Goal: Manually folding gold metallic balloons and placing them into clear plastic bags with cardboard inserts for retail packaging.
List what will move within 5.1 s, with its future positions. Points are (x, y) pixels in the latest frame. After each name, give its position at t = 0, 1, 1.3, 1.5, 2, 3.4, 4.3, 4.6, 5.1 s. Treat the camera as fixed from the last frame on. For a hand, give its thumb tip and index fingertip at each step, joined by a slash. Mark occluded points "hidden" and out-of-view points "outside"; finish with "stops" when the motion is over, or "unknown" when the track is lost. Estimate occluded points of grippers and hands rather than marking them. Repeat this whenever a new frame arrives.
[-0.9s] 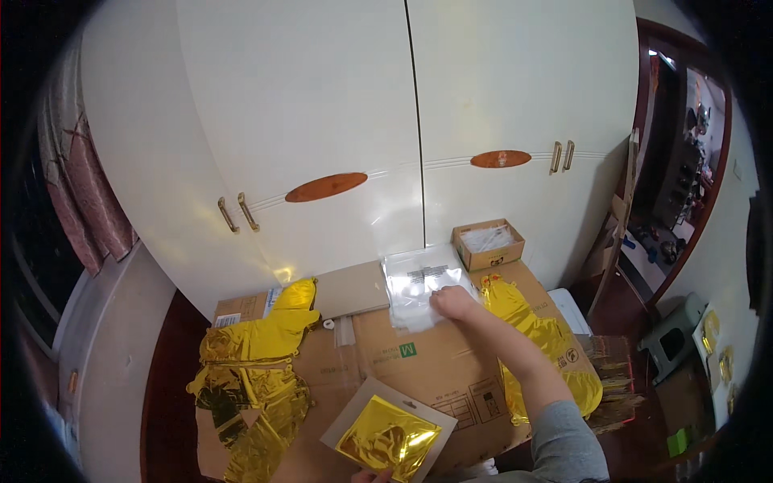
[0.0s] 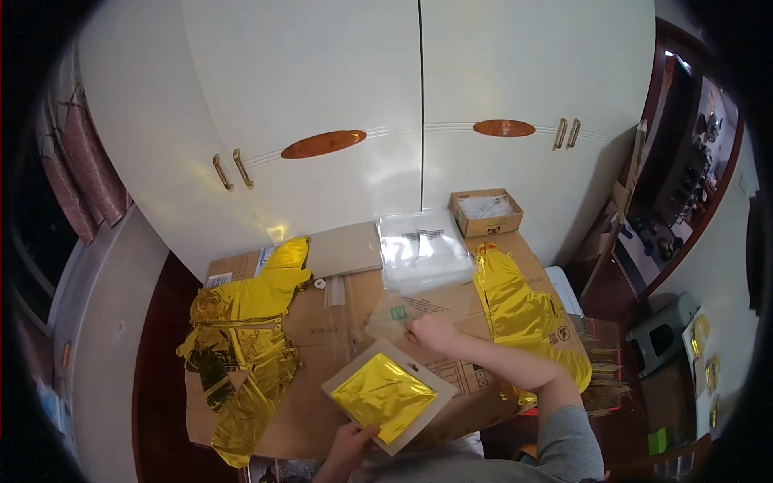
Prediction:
folded gold balloon on cardboard insert: (385, 394) (384, 386) (385, 382) (383, 381) (384, 376) (401, 359) (400, 352) (401, 349) (405, 339)
clear plastic bag with printed text: (407, 319) (412, 334) (423, 326) (421, 327) (415, 334) (403, 351) (400, 354) (400, 353) (404, 343)
left hand: (376, 427)/(380, 427) (382, 419)/(386, 420) (386, 414)/(390, 415) (386, 412)/(391, 413) (391, 408)/(395, 405) (398, 397)/(404, 397) (386, 421)/(392, 401) (386, 413)/(388, 392) (374, 385)/(370, 374)
right hand: (410, 335)/(415, 333) (403, 357)/(404, 348) (400, 358)/(397, 346) (403, 356)/(403, 347) (396, 367)/(399, 357) (395, 390)/(393, 386) (404, 389)/(395, 371) (411, 386)/(404, 376) (422, 375)/(418, 368)

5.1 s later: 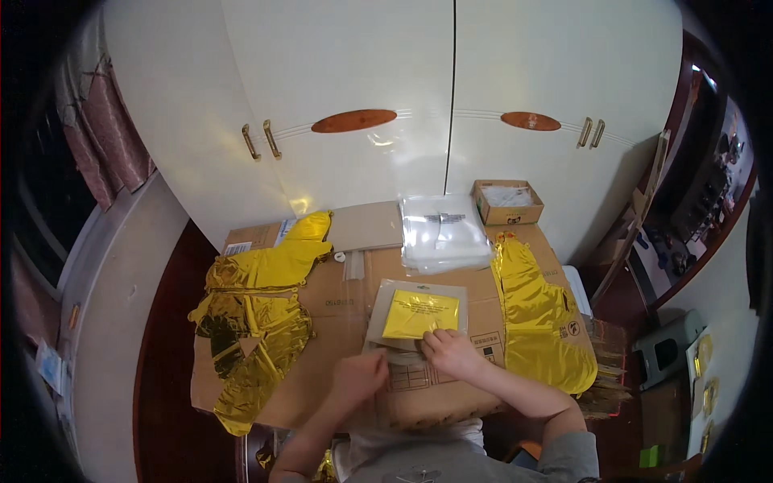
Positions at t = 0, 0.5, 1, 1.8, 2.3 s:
folded gold balloon on cardboard insert: (419, 316) (410, 300) (410, 302) (416, 321) (415, 323)
clear plastic bag with printed text: (418, 321) (410, 301) (410, 305) (415, 322) (415, 321)
left hand: (384, 360)/(381, 349) (333, 259)/(330, 256) (399, 332)/(399, 327) (428, 377)/(415, 349) (398, 344)/(395, 322)
right hand: (432, 354)/(430, 347) (431, 321)/(426, 315) (425, 328)/(423, 322) (434, 364)/(423, 351) (415, 342)/(421, 313)

